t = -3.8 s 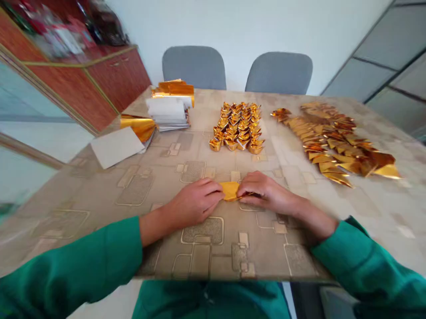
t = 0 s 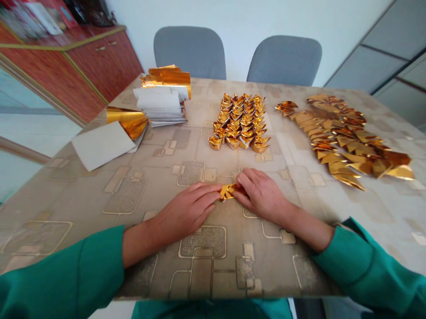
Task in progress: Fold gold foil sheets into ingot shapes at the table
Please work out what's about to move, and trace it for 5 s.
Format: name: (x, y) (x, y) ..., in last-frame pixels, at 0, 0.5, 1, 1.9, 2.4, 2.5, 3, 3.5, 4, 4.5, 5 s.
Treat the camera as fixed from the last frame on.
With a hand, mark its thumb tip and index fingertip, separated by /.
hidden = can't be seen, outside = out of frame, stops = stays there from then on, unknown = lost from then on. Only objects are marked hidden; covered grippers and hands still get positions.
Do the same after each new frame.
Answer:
folded gold foil sheet: (228, 191) (225, 192) (228, 191) (234, 186) (236, 189) (235, 188) (237, 182) (236, 181) (236, 180) (232, 183) (234, 183)
left hand: (215, 205)/(225, 197) (213, 206)/(225, 199) (215, 211)/(225, 202) (230, 187)/(229, 186) (229, 185)/(229, 190) (230, 186)/(231, 190) (227, 180)/(226, 185) (227, 181)/(229, 179) (226, 181)/(229, 174) (229, 178)/(212, 167) (231, 178)/(223, 163)
right hand: (233, 191)/(239, 189) (233, 191)/(239, 188) (233, 191)/(239, 188) (238, 184)/(240, 187) (240, 185)/(242, 189) (241, 185)/(244, 189) (261, 171)/(251, 180) (251, 184)/(250, 184) (253, 188)/(246, 184) (246, 191)/(235, 187) (248, 191)/(234, 189)

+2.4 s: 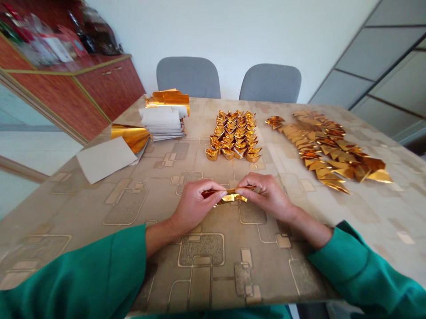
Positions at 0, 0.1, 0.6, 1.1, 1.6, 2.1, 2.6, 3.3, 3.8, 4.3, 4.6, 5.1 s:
folded gold foil sheet: (232, 196) (231, 195) (232, 189) (231, 188) (232, 186) (228, 189) (229, 189) (227, 190) (229, 189) (240, 217) (240, 208) (227, 190)
left hand: (225, 192)/(226, 197) (226, 193)/(227, 197) (223, 188)/(223, 192) (223, 188)/(225, 186) (222, 188)/(225, 181) (225, 185)/(210, 175) (227, 184)/(219, 172) (226, 187)/(214, 182) (229, 192)/(219, 184) (239, 219)/(226, 214) (240, 210)/(234, 204) (227, 190)/(222, 181)
right hand: (235, 191)/(237, 195) (236, 191)/(239, 196) (253, 177)/(245, 187) (245, 189)/(244, 190) (247, 194)/(240, 190) (241, 197)/(231, 193) (242, 197)/(229, 195) (237, 197)/(225, 195) (243, 192)/(234, 193) (232, 193)/(233, 178) (247, 178)/(245, 171) (235, 199)/(233, 202)

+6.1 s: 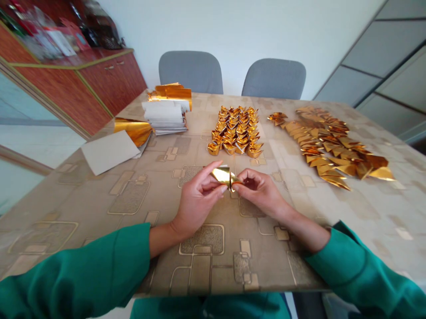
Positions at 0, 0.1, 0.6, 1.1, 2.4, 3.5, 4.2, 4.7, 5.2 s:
folded gold foil sheet: (228, 178) (228, 179) (228, 180) (226, 179) (225, 181) (225, 180) (227, 178) (228, 175) (221, 171)
left hand: (228, 187)/(222, 163) (228, 187)/(221, 161) (230, 188)/(218, 160) (230, 186)/(215, 160) (230, 184)/(222, 180) (228, 185)/(217, 180) (228, 184)/(212, 187) (225, 183)/(227, 180) (217, 171)/(211, 172)
right hand: (233, 186)/(240, 188) (233, 187)/(240, 189) (230, 190)/(239, 192) (232, 189)/(239, 184) (234, 182)/(240, 190) (236, 181)/(239, 196) (238, 182)/(241, 200) (240, 180)/(242, 199) (238, 181)/(237, 180)

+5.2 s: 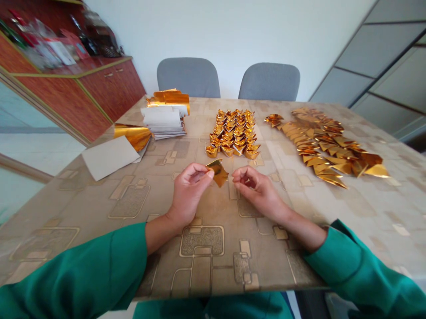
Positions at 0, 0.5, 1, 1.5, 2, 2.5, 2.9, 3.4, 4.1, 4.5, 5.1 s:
folded gold foil sheet: (219, 173) (227, 186) (228, 183) (230, 189) (229, 189) (228, 189) (229, 189) (231, 194) (230, 191) (229, 185) (229, 190)
left hand: (215, 173)/(209, 174) (226, 183)/(218, 186) (231, 190)/(221, 190) (234, 192)/(229, 193) (233, 193)/(230, 189) (235, 196)/(235, 197) (231, 193)/(226, 190) (235, 200)/(229, 195) (232, 194)/(224, 193) (229, 190)/(225, 190) (230, 193)/(221, 192)
right hand: (236, 182)/(235, 181) (233, 196)/(230, 193) (234, 187)/(237, 189) (233, 192)/(236, 195) (234, 190)/(239, 190) (229, 193)/(233, 196) (236, 194)/(236, 192) (238, 197)/(241, 201) (236, 191)/(237, 187) (236, 190)/(238, 188) (236, 187)/(240, 196)

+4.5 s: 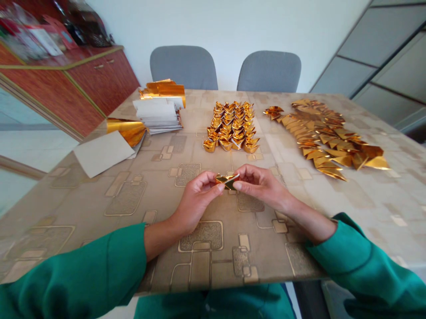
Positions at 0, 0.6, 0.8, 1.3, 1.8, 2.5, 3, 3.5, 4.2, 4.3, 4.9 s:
folded gold foil sheet: (228, 180) (228, 185) (227, 184) (227, 182) (226, 180) (226, 177) (226, 177) (227, 178) (235, 195) (235, 195) (231, 198)
left hand: (227, 185)/(223, 185) (228, 188)/(219, 187) (228, 187)/(219, 188) (227, 186)/(218, 186) (224, 182)/(215, 178) (223, 179)/(218, 180) (223, 178)/(218, 178) (224, 178)/(220, 179) (232, 191)/(231, 195) (232, 192)/(231, 197) (233, 193)/(225, 201)
right hand: (235, 185)/(236, 183) (234, 182)/(239, 191) (235, 178)/(238, 190) (233, 187)/(238, 190) (232, 187)/(239, 190) (230, 188)/(237, 191) (230, 189)/(237, 191) (228, 191)/(238, 191) (236, 187)/(240, 194) (236, 187)/(243, 196) (241, 190)/(234, 193)

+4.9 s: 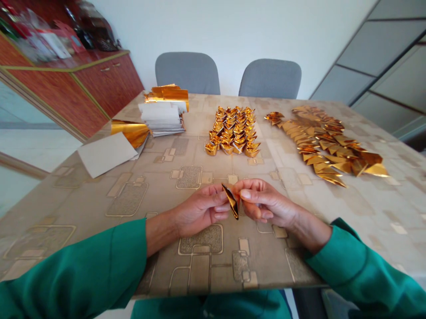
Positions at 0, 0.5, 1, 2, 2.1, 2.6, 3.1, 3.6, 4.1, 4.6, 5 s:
folded gold foil sheet: (232, 201) (236, 193) (233, 192) (229, 192) (230, 193) (231, 197) (230, 196) (233, 193) stops
left hand: (234, 197)/(226, 204) (229, 191)/(225, 194) (226, 192)/(220, 190) (231, 194)/(225, 184) (231, 194)/(225, 185) (234, 195)/(225, 190) (233, 195)/(222, 192) (234, 195)/(223, 193) (236, 196)/(236, 183) (235, 195)/(228, 186) (237, 197)/(228, 191)
right hand: (242, 194)/(235, 196) (241, 187)/(249, 193) (238, 188)/(246, 196) (236, 187)/(240, 194) (236, 188)/(243, 197) (235, 190)/(243, 197) (229, 198)/(229, 193) (232, 193)/(230, 191) (236, 191)/(232, 191) stops

